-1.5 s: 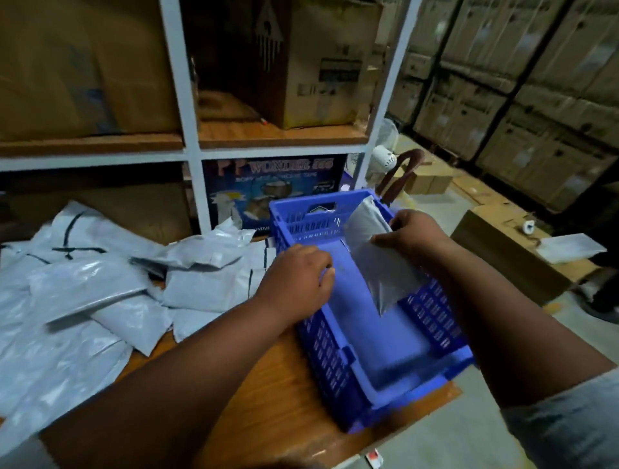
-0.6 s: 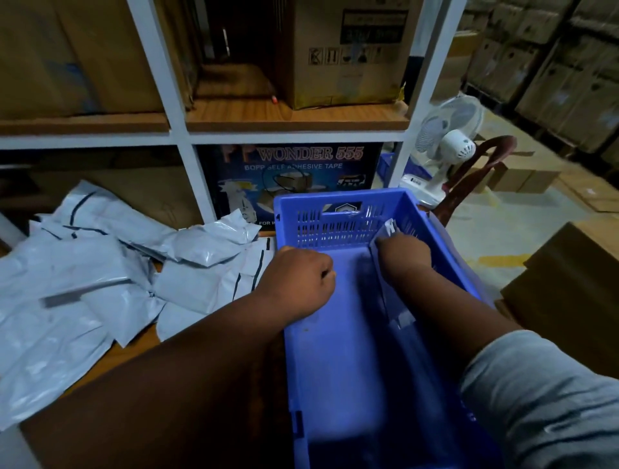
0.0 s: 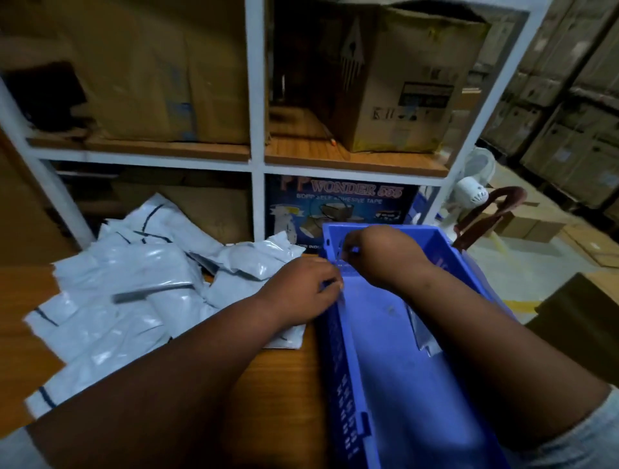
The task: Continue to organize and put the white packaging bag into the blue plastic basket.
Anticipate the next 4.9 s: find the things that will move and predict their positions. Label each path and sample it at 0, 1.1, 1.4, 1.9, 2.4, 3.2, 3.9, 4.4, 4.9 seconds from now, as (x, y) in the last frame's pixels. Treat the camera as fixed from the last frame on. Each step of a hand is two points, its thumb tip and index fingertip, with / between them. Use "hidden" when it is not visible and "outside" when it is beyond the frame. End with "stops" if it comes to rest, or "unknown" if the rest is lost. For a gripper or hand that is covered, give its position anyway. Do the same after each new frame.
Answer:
white packaging bag: (99, 366) (122, 361) (137, 385) (203, 453) (201, 426) (208, 441) (208, 444) (206, 440) (205, 437)
left hand: (338, 283)/(336, 289) (89, 381)/(77, 362) (67, 427)/(78, 421) outside (148, 442)/(153, 410) (212, 456)/(218, 411) (221, 455)/(229, 404) (214, 458)/(220, 407) (203, 453)/(218, 399)
right hand: (349, 248)/(346, 252) (141, 365)/(167, 331) (173, 337)/(179, 351) (241, 435)/(248, 403) outside/(242, 422) (232, 441)/(246, 395) (220, 440)/(228, 386) (223, 432)/(237, 393) (207, 434)/(226, 385)

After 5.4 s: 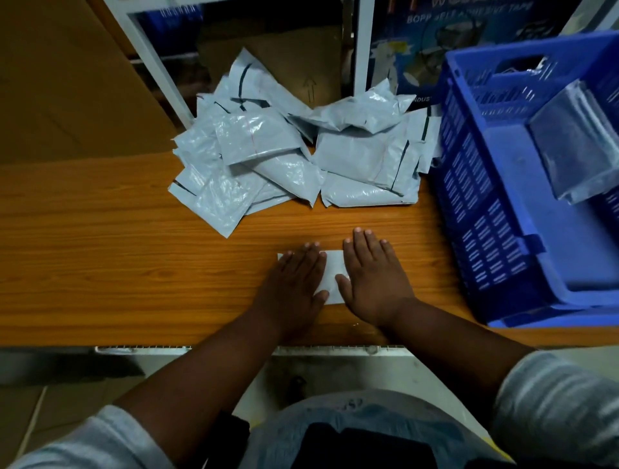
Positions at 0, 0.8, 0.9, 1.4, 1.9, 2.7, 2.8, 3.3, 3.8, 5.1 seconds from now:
white packaging bag: (333, 277) (345, 263) (344, 262) (338, 263) (340, 263) (341, 262) (341, 262) (343, 263) (348, 262) (499, 114)
left hand: (324, 291)/(320, 254) (315, 301)/(301, 266) (317, 299)/(302, 264) (338, 306)/(323, 258) (348, 313)/(347, 262) (326, 286)/(326, 252) (329, 285)/(327, 253) (325, 274)/(330, 241) (313, 274)/(308, 239) (424, 151)/(410, 150)
right hand: (340, 273)/(351, 241) (317, 302)/(318, 263) (319, 301)/(318, 262) (346, 302)/(339, 262) (369, 291)/(364, 253) (345, 283)/(344, 249) (337, 286)/(339, 254) (332, 280)/(331, 249) (362, 247)/(376, 243) (525, 88)/(527, 88)

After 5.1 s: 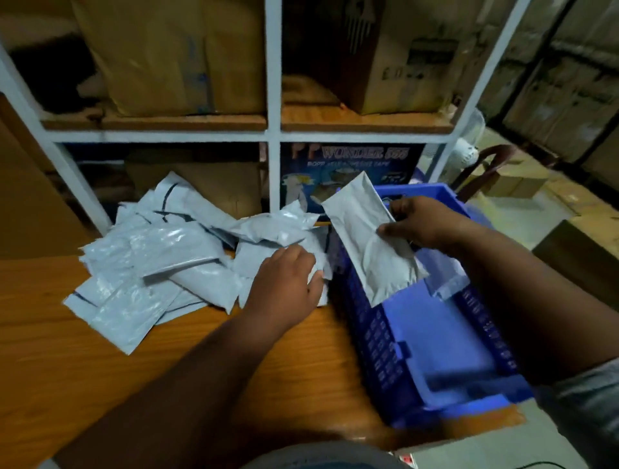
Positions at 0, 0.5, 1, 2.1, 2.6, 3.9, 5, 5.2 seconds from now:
white packaging bag: (372, 240) (441, 256) (435, 260) (433, 255) stops
white packaging bag: (255, 263) (255, 263) (255, 263) (275, 265) (278, 269) (233, 392) (256, 385) (247, 390)
left hand: (319, 270)/(310, 268) (409, 253)/(394, 246) (408, 250)/(393, 249) (260, 265)/(246, 284) (170, 313)/(148, 338) (216, 398)/(207, 354) (223, 402)/(220, 361) (228, 413)/(221, 366)
right hand: (381, 228)/(384, 227) (451, 247)/(454, 244) (443, 232)/(444, 217) (293, 269)/(297, 251) (288, 277)/(295, 269) (239, 411)/(233, 371) (228, 391)/(222, 360) (233, 402)/(230, 366)

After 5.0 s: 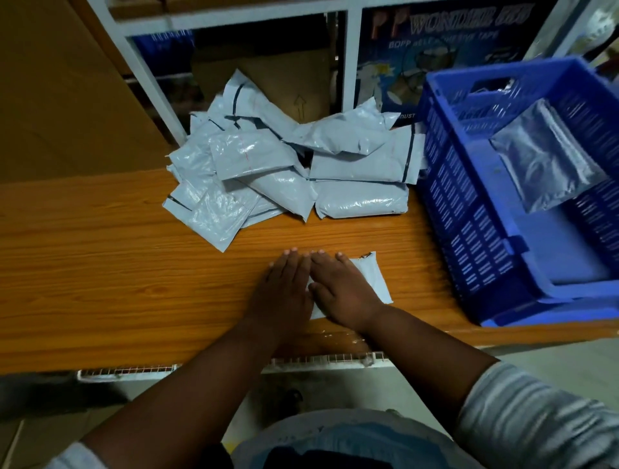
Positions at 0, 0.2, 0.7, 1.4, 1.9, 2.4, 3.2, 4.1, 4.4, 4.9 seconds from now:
white packaging bag: (334, 285) (324, 289) (323, 289) (328, 291) (326, 287) (325, 285) (326, 276) (310, 274) (300, 270) (357, 259)
left hand: (311, 294)/(303, 261) (315, 303)/(304, 265) (316, 301)/(306, 262) (339, 304)/(329, 266) (332, 325)/(321, 282) (314, 325)/(302, 280) (300, 293)/(299, 261) (281, 285)/(275, 249) (284, 286)/(281, 251) (304, 249)/(304, 252)
right hand: (314, 284)/(305, 260) (319, 295)/(312, 265) (322, 285)/(317, 259) (348, 279)/(346, 253) (343, 316)/(338, 276) (324, 307)/(317, 273) (307, 287)/(307, 258) (342, 276)/(362, 244) (309, 278)/(320, 242) (359, 234)/(369, 233)

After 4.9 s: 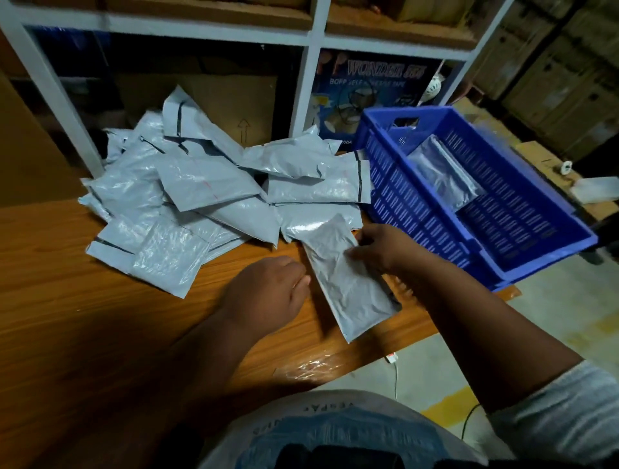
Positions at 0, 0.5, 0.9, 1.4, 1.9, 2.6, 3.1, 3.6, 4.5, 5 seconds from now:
white packaging bag: (348, 278) (466, 171) (452, 173) (445, 179) (442, 172) stops
white packaging bag: (285, 159) (285, 159) (285, 159) (285, 159) (285, 159) (283, 156) (288, 227) (288, 308) (303, 309) (307, 309)
left hand: (304, 277)/(298, 280) (423, 178)/(407, 189) (430, 167)/(417, 178) (429, 167)/(417, 177) (379, 160)/(380, 164) (257, 226)/(260, 234) (248, 203)/(207, 179) (225, 282)/(222, 289) (332, 302)/(325, 275) (328, 307)/(312, 277)
right hand: (347, 253)/(355, 251) (468, 146)/(482, 148) (455, 157)/(460, 157) (450, 147)/(447, 149) (390, 138)/(386, 129) (307, 163)/(305, 160) (324, 224)/(320, 216) (322, 277)/(327, 278) (331, 302)/(323, 274) (330, 305)/(324, 274)

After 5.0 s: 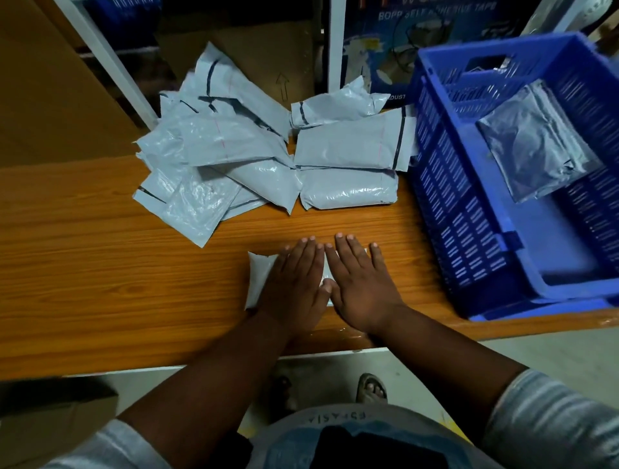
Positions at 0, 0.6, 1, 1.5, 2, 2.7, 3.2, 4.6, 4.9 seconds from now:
white packaging bag: (314, 279) (307, 278) (307, 281) (300, 279) (298, 265) (302, 265) (309, 264) (293, 265) (292, 259)
left hand: (326, 281)/(318, 248) (314, 287)/(309, 251) (311, 284)/(309, 251) (293, 292)/(291, 254) (282, 294)/(274, 255) (293, 298)/(294, 258) (324, 295)/(320, 254) (277, 284)/(263, 244) (256, 256)/(243, 238)
right hand: (329, 280)/(333, 247) (320, 278)/(322, 246) (317, 276)/(319, 243) (303, 284)/(306, 248) (290, 288)/(291, 248) (318, 294)/(316, 257) (332, 266)/(333, 241) (294, 282)/(299, 243) (296, 269)/(313, 237)

